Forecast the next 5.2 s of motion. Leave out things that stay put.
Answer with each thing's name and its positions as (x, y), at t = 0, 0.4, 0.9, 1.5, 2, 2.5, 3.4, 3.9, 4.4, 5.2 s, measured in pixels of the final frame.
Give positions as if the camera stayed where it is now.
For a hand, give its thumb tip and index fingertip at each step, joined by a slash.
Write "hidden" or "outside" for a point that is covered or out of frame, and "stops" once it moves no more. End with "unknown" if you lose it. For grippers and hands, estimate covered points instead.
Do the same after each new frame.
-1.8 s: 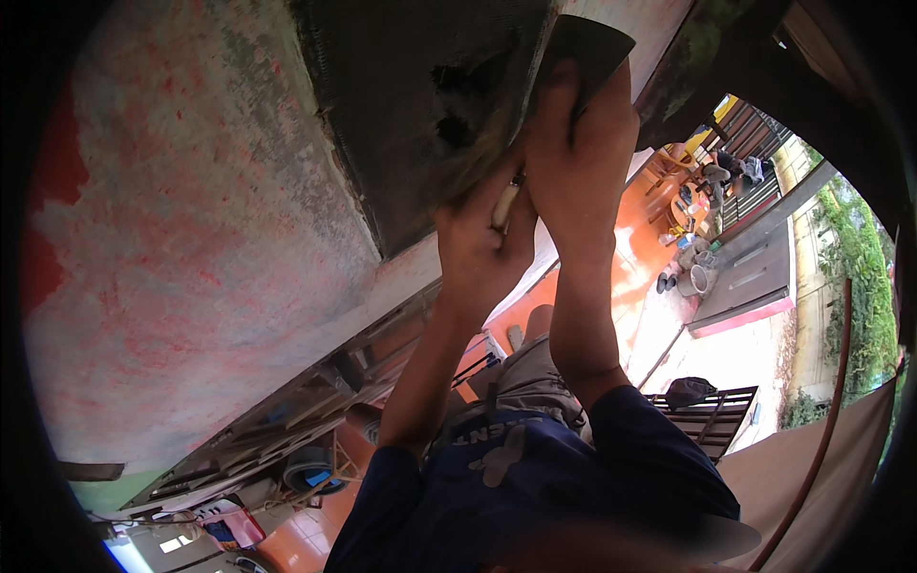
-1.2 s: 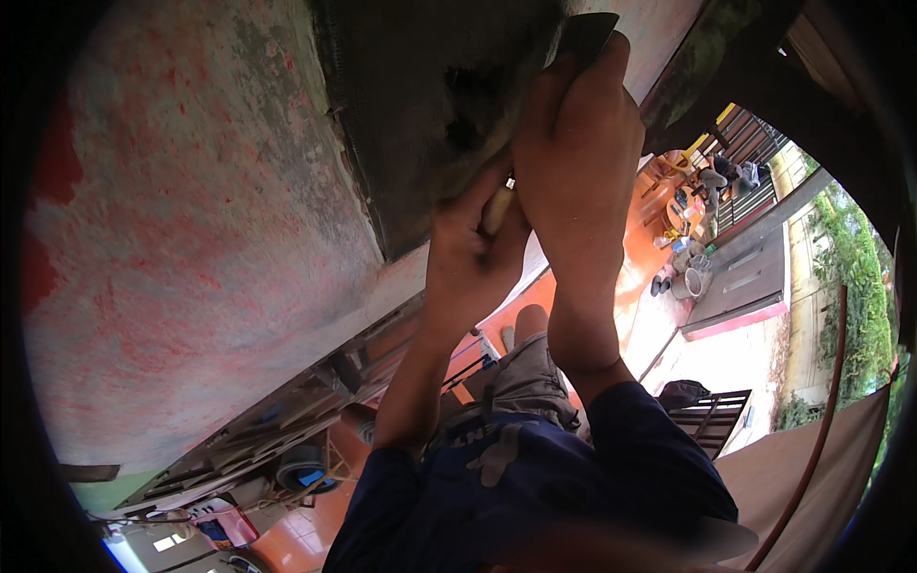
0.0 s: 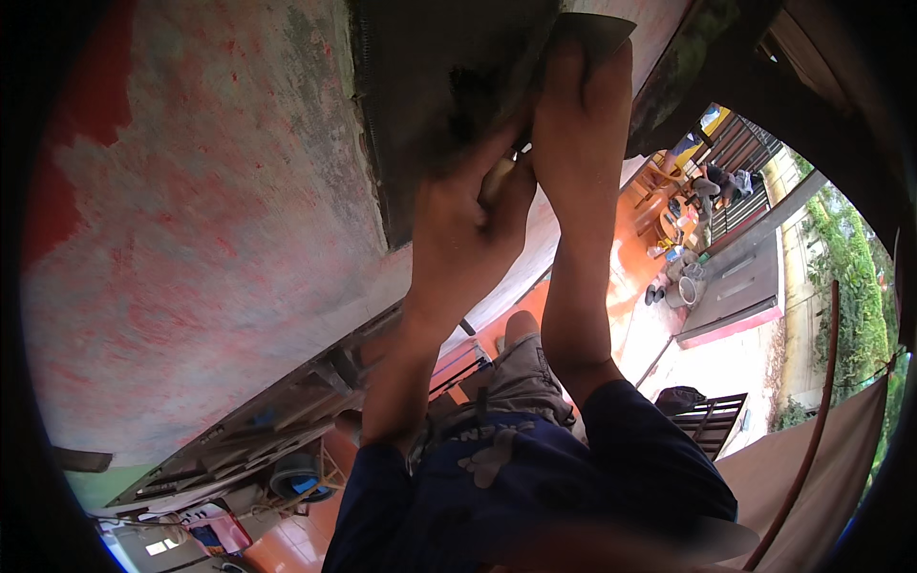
metal scraper with wooden handle: (545, 107) (548, 105) (551, 107) (560, 109) (551, 91) (546, 94) (553, 95) (549, 94) (583, 93) (560, 95)
left hand: (523, 169)/(528, 112) (518, 162)/(534, 105) (524, 156)/(546, 96) (543, 169)/(527, 100) (542, 155)/(531, 92) (536, 151)/(521, 85) (536, 156)/(524, 84) (544, 144)/(517, 72) (578, 139)/(543, 64) (545, 169)/(523, 73)
right hand: (567, 46)/(573, 49) (581, 49)/(569, 33) (595, 52)/(580, 38) (597, 47)/(587, 38) (572, 35)/(593, 31) (573, 29)/(588, 21) (568, 36)/(586, 16) (575, 34)/(573, 21) (613, 29)/(593, 19) (597, 31)/(593, 22)

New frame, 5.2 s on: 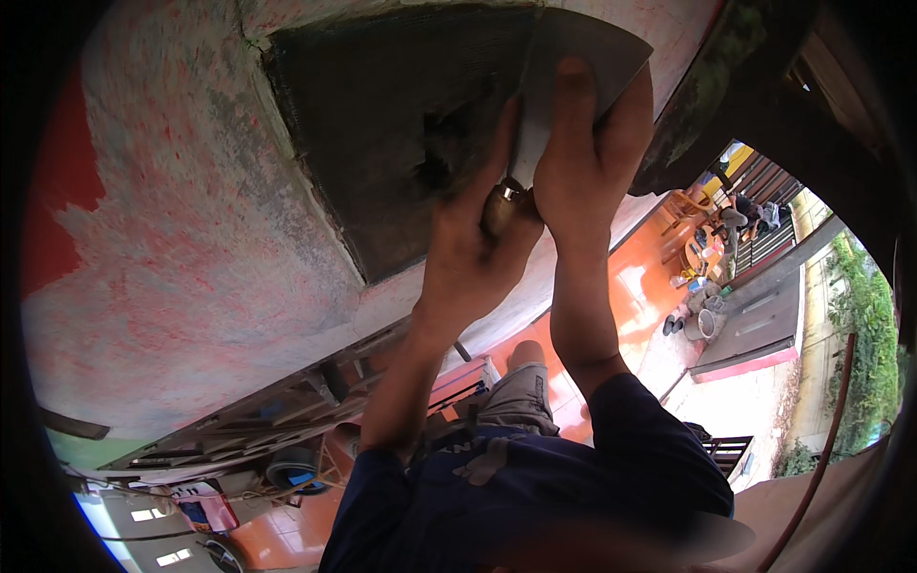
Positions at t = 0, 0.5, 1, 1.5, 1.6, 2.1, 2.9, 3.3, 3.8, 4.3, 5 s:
metal scraper with wooden handle: (536, 138) (505, 136) (516, 140) (541, 136) (536, 138) (537, 142) (523, 145) (533, 163) (532, 148) (535, 151) (546, 157)
left hand: (523, 217)/(502, 111) (504, 195)/(512, 175) (509, 210)/(498, 105) (542, 189)/(513, 97) (539, 188)/(503, 99) (531, 192)/(492, 100) (519, 203)/(478, 101) (528, 212)/(487, 102) (529, 204)/(489, 94) (539, 203)/(489, 99) (551, 216)/(492, 105)
right hand: (575, 62)/(573, 50) (522, 53)/(558, 50) (570, 57)/(576, 44) (581, 51)/(569, 46) (566, 53)/(556, 43) (558, 57)/(552, 40) (555, 55)/(547, 44) (563, 66)/(554, 52) (569, 46)/(558, 35) (561, 49)/(550, 34) (572, 53)/(553, 42)

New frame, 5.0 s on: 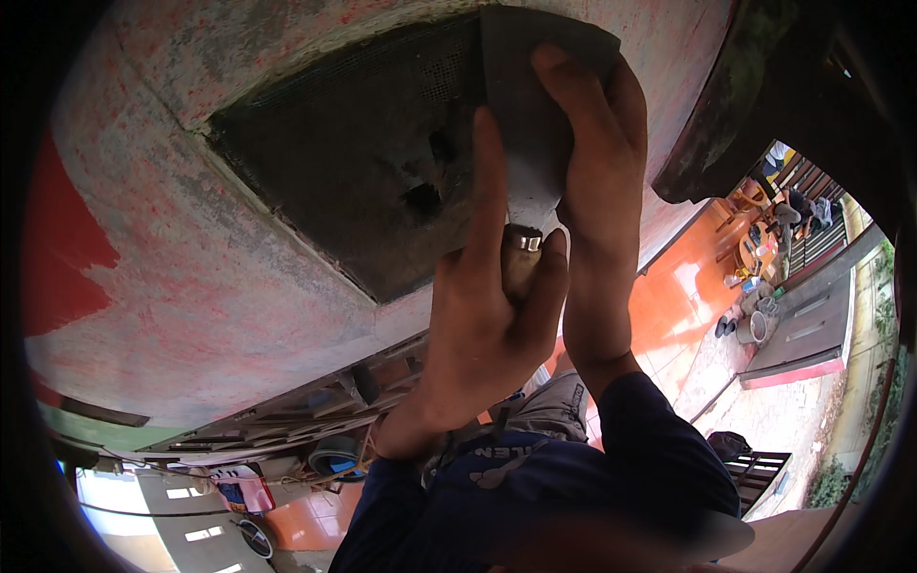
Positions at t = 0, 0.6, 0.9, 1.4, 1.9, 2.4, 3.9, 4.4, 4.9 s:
metal scraper with wooden handle: (533, 183) (534, 182) (528, 177) (542, 151) (561, 152) (561, 155) (584, 117) (587, 134) (561, 140)
left hand: (546, 247)/(469, 128) (543, 243)/(475, 124) (536, 243)/(472, 122) (555, 207)/(482, 107) (580, 204)/(503, 106) (584, 211)/(499, 111) (632, 172)/(495, 93) (619, 194)/(515, 107) (577, 204)/(485, 101)
right hand: (552, 56)/(535, 44) (541, 50)/(527, 34) (555, 52)/(538, 43) (545, 33)/(537, 33) (562, 26)/(548, 18) (554, 21)/(546, 24) outside (553, 15)/outside outside/(536, 6)

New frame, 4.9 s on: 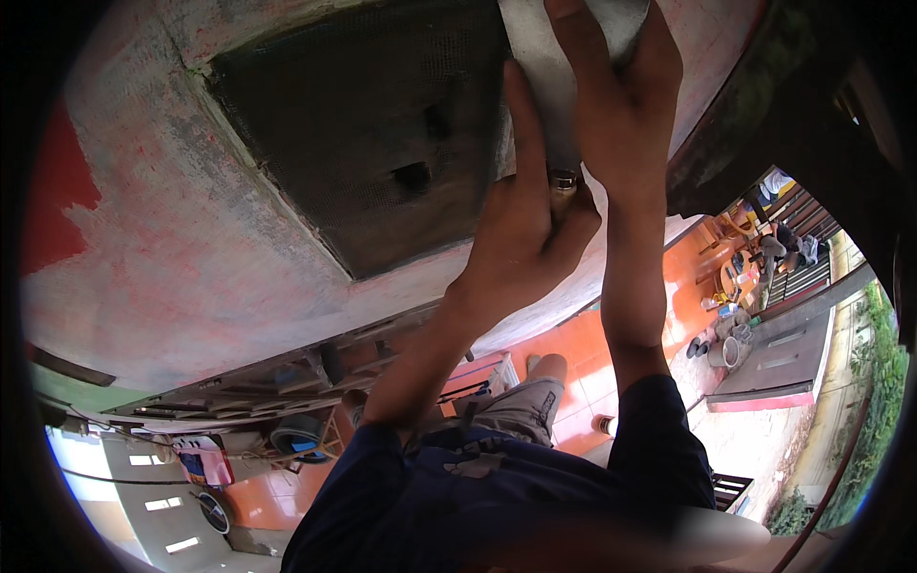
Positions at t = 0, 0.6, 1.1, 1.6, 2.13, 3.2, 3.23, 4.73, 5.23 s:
metal scraper with wooden handle: (560, 132) (558, 143) (562, 153) (552, 248) (447, 381) (366, 367) (360, 362) (167, 313) (148, 332)
left hand: (567, 200)/(489, 85) (564, 205)/(485, 89) (568, 224)/(482, 90) (521, 305)/(500, 209) (433, 410)/(438, 412) (365, 403)/(386, 409) (357, 406)/(379, 405) (207, 391)/(153, 316) (185, 375)/(121, 302)
right hand: outside outside/(555, 0) outside (627, 180)/(598, 169) (538, 355)/(537, 361) (388, 364)/(397, 363) (361, 364)/(366, 368) (129, 191)/(132, 225) (109, 200)/(101, 237)

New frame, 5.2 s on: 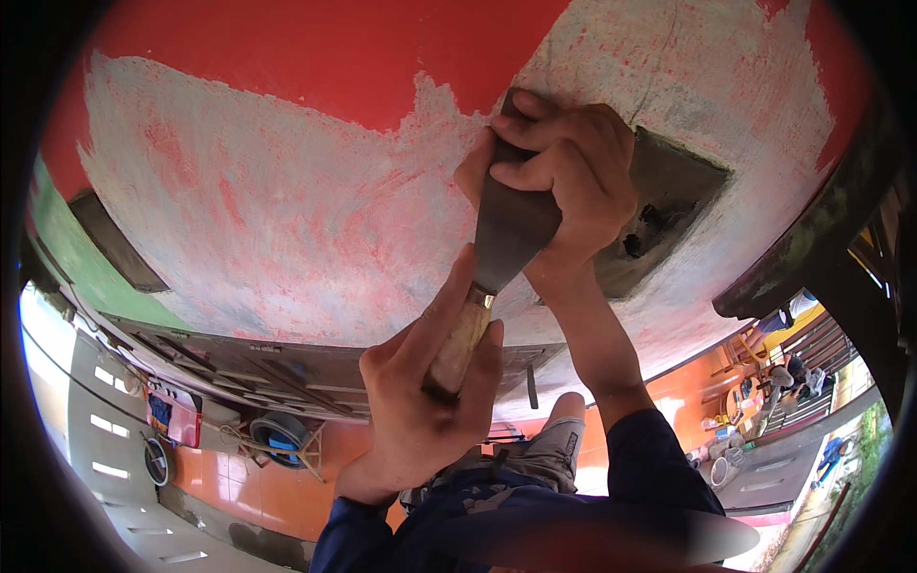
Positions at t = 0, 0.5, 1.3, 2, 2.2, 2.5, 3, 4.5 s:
metal scraper with wooden handle: (497, 258) (563, 152) (549, 215) (579, 168) (632, 66) (620, 110) (418, 298) (430, 255)
left hand: (493, 314)/(475, 215) (521, 267)/(504, 157) (538, 313)/(516, 204) (572, 265)/(549, 160) (615, 149)/(584, 68) (642, 176)/(616, 97) (460, 364)/(431, 317) (484, 332)/(408, 262)
right hand: (492, 125)/(515, 152) (524, 43)/(582, 60) (526, 91)/(550, 123) (561, 42)/(593, 56) outside (575, 4)/(630, 5) (524, 288)/(553, 224) (413, 185)/(401, 201)

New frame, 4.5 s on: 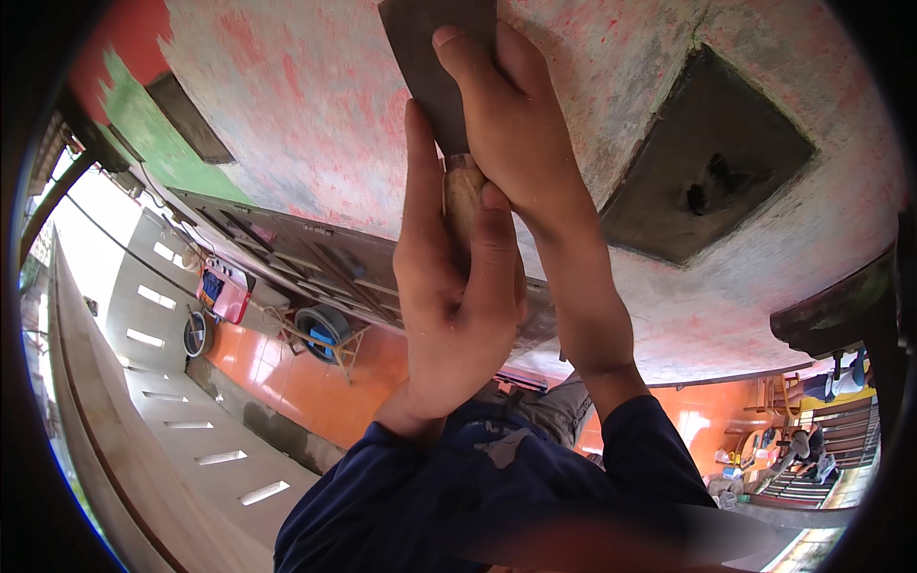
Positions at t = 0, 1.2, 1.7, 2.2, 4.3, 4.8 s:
metal scraper with wooden handle: (453, 126) (470, 150) (397, 368) (423, 354) (438, 331) (465, 343)
left hand: (484, 211)/(428, 129) (486, 229)/(445, 152) (406, 391)/(402, 379) (432, 380)/(431, 380) (446, 351)/(445, 347) (468, 366)/(463, 361)
right hand: (446, 58)/(442, 79) (471, 73)/(462, 76) (585, 422)/(585, 413) (588, 389)/(581, 390) unknown

